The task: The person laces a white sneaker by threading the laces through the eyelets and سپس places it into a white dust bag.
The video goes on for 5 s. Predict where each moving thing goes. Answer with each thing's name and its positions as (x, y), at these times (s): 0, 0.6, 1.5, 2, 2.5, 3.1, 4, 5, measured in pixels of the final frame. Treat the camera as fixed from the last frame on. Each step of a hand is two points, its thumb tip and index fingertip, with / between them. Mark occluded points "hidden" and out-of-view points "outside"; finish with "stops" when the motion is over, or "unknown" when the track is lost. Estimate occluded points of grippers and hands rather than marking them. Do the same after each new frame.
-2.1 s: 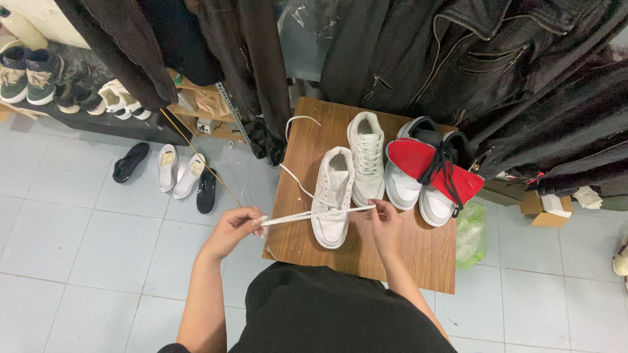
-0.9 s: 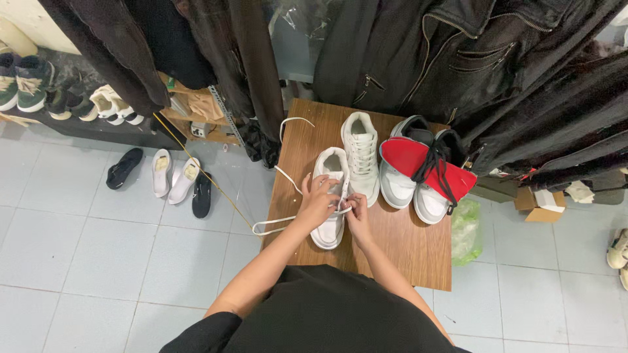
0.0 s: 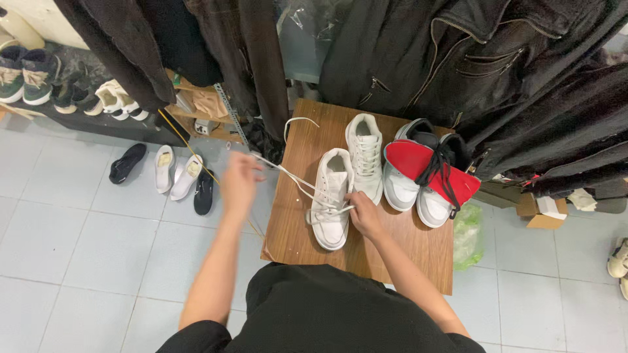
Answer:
white shoelace: (312, 194) (271, 175) (389, 198) (336, 205) (302, 193) (314, 205) stops
left hand: (253, 162)/(252, 162) (68, 117)/(73, 121) (313, 211)/(311, 188) (273, 170)/(275, 163) (210, 143)/(206, 132) (294, 187)/(297, 181) (315, 198)/(314, 196) (322, 201)/(315, 197)
right hand: (353, 208)/(347, 198) (342, 208)/(343, 198) (522, 188)/(508, 190) (403, 223)/(407, 232) (328, 213)/(333, 210) (335, 211)/(334, 228) (327, 211)/(329, 205) (330, 205)/(330, 200)

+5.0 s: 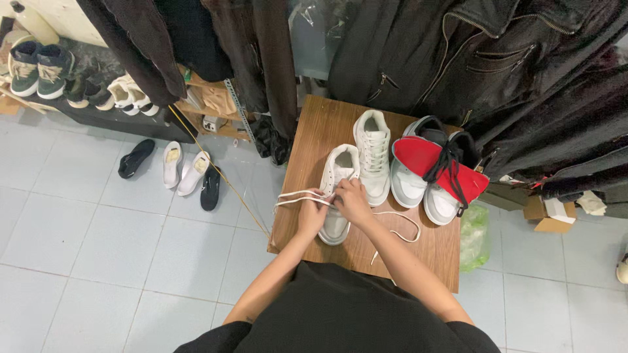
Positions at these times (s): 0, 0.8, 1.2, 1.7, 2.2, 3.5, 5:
white shoelace: (319, 199) (395, 198) (393, 204) (356, 204) (368, 201) (391, 224) (390, 223)
left hand: (328, 199)/(321, 195) (331, 202)/(321, 191) (327, 199)/(324, 189) (327, 207)/(334, 194) (328, 213)/(333, 195) (348, 182)/(345, 168) (349, 210)/(347, 200)
right hand: (337, 203)/(336, 198) (592, 209)/(586, 195) (563, 217)/(565, 213) (354, 210)/(358, 202) (386, 199)/(393, 198) (354, 213)/(354, 216) (356, 222)/(349, 231)

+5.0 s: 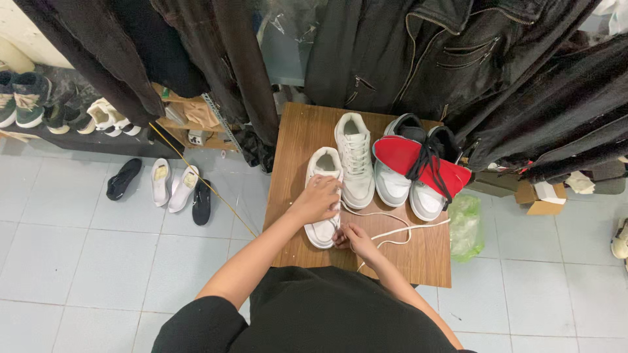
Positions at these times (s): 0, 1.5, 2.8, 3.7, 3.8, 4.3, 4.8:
white shoelace: (378, 224) (315, 197) (330, 207) (306, 216) (307, 217) (283, 216) (285, 217)
left hand: (335, 213)/(332, 204) (176, 148)/(190, 153) (286, 222)/(291, 223) (243, 238)/(241, 248) (247, 235)/(245, 245) (326, 202)/(330, 195) (331, 199)/(330, 196)
right hand: (344, 225)/(338, 235) (389, 200)/(386, 210) (416, 186)/(419, 181) (350, 203)/(352, 196) (343, 201)/(348, 196) (340, 197)/(345, 192) (343, 200)/(336, 188)

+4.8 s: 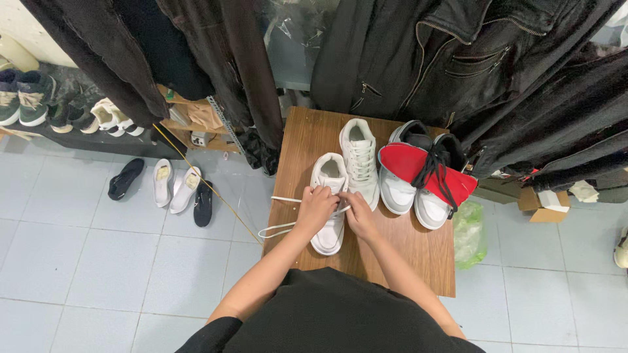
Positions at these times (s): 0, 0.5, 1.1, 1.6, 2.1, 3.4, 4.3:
white shoelace: (289, 222) (288, 224) (290, 223) (328, 206) (294, 197) (273, 199) (390, 199)
left hand: (336, 205)/(335, 202) (332, 203)/(332, 202) (337, 206)/(337, 195) (325, 201)/(329, 199) (159, 187)/(157, 190) (172, 137)/(170, 137) (309, 203)/(310, 184)
right hand: (348, 205)/(341, 194) (348, 203)/(343, 196) (347, 201)/(349, 190) (350, 201)/(344, 194) (352, 201)/(345, 193) (337, 203)/(339, 198) (493, 171)/(477, 185)

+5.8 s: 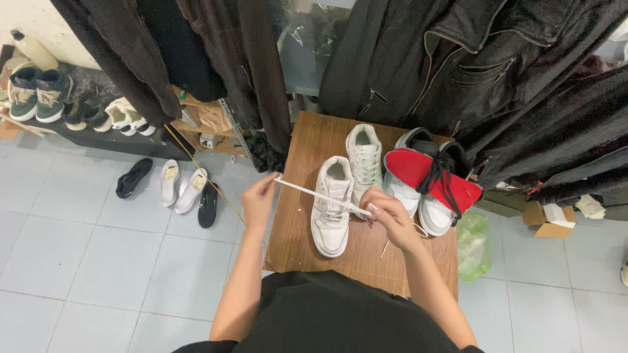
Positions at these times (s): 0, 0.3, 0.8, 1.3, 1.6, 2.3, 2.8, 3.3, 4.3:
white shoelace: (329, 199) (329, 205) (317, 214) (320, 219) (320, 218) (325, 227) (371, 198) (372, 201) (350, 204)
left hand: (274, 181)/(275, 173) (302, 194)/(304, 185) (319, 201)/(318, 198) (322, 204)/(320, 204) (320, 206)/(320, 206) (331, 206)/(319, 201) (330, 207)/(323, 202) (327, 223)/(327, 211) (328, 203)/(320, 193)
right hand: (371, 207)/(372, 222) (354, 220)/(341, 221) (332, 197)/(329, 192) (336, 206)/(333, 202) (331, 208)/(330, 202) (337, 209)/(338, 207) (473, 183)/(473, 186) (498, 196)/(494, 193) (356, 206)/(360, 203)

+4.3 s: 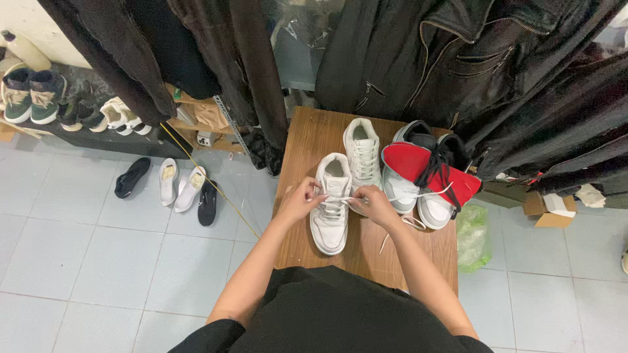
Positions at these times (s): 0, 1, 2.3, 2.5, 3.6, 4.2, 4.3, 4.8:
white shoelace: (345, 200) (379, 217) (379, 217) (354, 220) (339, 212) (309, 185) (309, 184) (317, 186)
left hand: (323, 200)/(315, 189) (337, 181)/(330, 180) (341, 181)/(334, 181) (341, 182)/(335, 182) (336, 175)/(337, 168) (219, 139)/(233, 137) (199, 136)/(222, 141) (256, 169)/(261, 170)
right hand: (351, 202)/(355, 198) (335, 242)/(349, 238) (352, 244)/(352, 241) (347, 220)/(354, 210) (385, 200)/(382, 191) (340, 204)/(342, 203) (342, 203)/(343, 206) (362, 202)/(358, 201)

